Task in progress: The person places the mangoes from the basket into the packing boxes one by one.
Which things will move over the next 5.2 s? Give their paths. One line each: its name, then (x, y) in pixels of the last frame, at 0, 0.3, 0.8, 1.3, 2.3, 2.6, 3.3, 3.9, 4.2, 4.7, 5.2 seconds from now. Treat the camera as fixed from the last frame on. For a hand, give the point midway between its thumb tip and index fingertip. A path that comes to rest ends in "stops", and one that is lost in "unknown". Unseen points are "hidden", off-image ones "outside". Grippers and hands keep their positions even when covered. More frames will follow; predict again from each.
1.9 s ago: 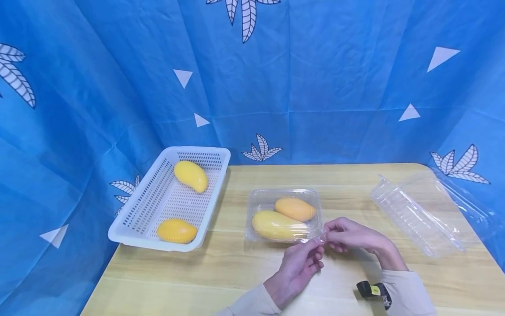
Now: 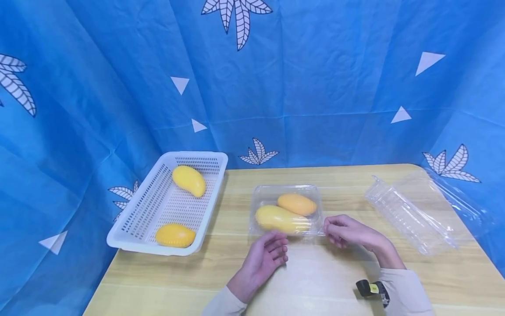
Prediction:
clear plastic box packed with two mangoes: (286, 212) (289, 207) (291, 203) (293, 199) stops
left hand: (278, 234) (267, 230) (258, 221) stops
right hand: (325, 235) (327, 230) (327, 224) (329, 218) (320, 217) (299, 233) (277, 228) (266, 221) (262, 219) stops

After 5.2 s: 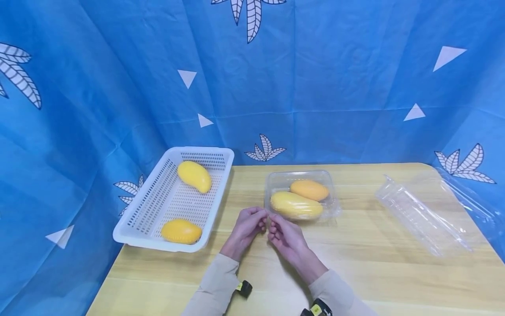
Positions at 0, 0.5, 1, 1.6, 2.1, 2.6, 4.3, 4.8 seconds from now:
clear plastic box packed with two mangoes: (301, 196) (300, 196) (300, 196) (301, 197) (300, 196) (300, 196) (299, 191) (305, 183)
open clear plastic clamshell box: (436, 213) (436, 213) (436, 213) (436, 213) (436, 213) (436, 213) (416, 233) (418, 237)
left hand: (265, 216) (265, 215) (266, 213) (267, 213) (266, 213) (266, 213) (266, 205) (273, 195)
right hand: (268, 218) (281, 227) (321, 211) (369, 204) (432, 201) (450, 220) (483, 261) unknown

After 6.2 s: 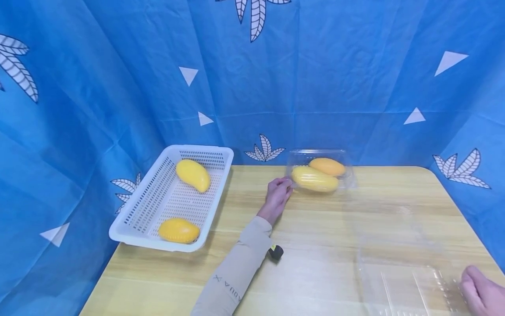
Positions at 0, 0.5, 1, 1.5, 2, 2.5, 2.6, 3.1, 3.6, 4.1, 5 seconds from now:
clear plastic box packed with two mangoes: (320, 172) (336, 174) (343, 173) (356, 174) stops
open clear plastic clamshell box: (398, 257) (383, 259) (374, 256) (371, 255) (365, 255) (349, 255) (345, 254) (326, 253) (304, 247) (292, 237) (287, 211)
left hand: (290, 181) (304, 185) (314, 186) (327, 188) (321, 187) (297, 185) (295, 185) (272, 176) (227, 156) (201, 153) (198, 164)
right hand: (469, 281) (447, 283) (438, 280) (437, 281) (429, 283) (408, 279) (405, 279) (377, 275) (351, 262) (335, 249) (323, 218)

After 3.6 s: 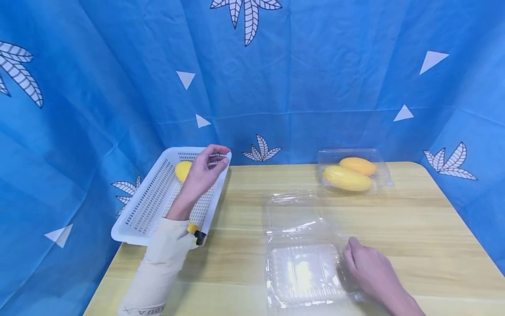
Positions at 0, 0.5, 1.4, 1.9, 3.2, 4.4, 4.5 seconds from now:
open clear plastic clamshell box: (301, 241) (289, 232) (284, 208) (282, 203) (286, 201) stops
large yellow mango: (185, 172) (185, 172) (199, 178) (199, 178) (197, 184) (195, 179) (198, 175)
left hand: (224, 156) (200, 154) (197, 165) (193, 177) (192, 188) (195, 178) (196, 174)
right hand: (346, 254) (331, 242) (318, 213) (314, 208) stops

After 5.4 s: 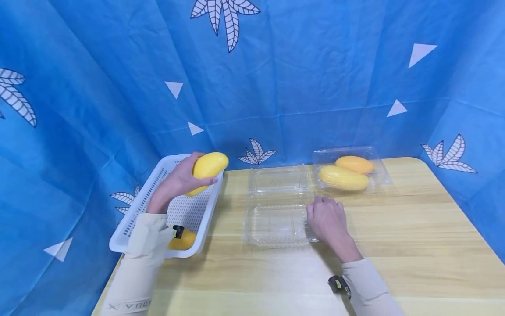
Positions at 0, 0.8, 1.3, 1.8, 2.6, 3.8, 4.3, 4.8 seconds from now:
large yellow mango: (206, 171) (234, 181) (259, 191) (276, 207) (283, 225) (282, 229) (281, 229) (277, 227)
left hand: (207, 169) (236, 177) (260, 189) (276, 207) (285, 225) (283, 222) (282, 222) (268, 222)

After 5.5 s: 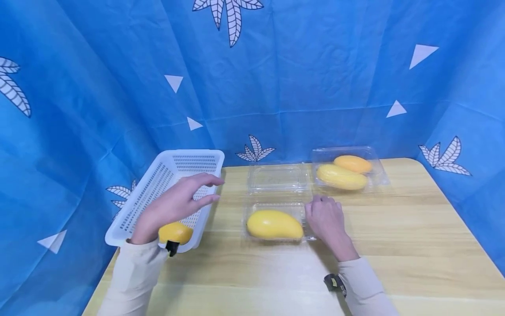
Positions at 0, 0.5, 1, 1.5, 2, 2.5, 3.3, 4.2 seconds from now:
small orange-yellow mango: (174, 233) (174, 233) (174, 233) (174, 233) (174, 233) (174, 223) (196, 181) (217, 166)
left hand: (217, 192) (191, 199) (185, 216) (179, 229) (177, 233) (177, 224) (198, 186) (224, 150)

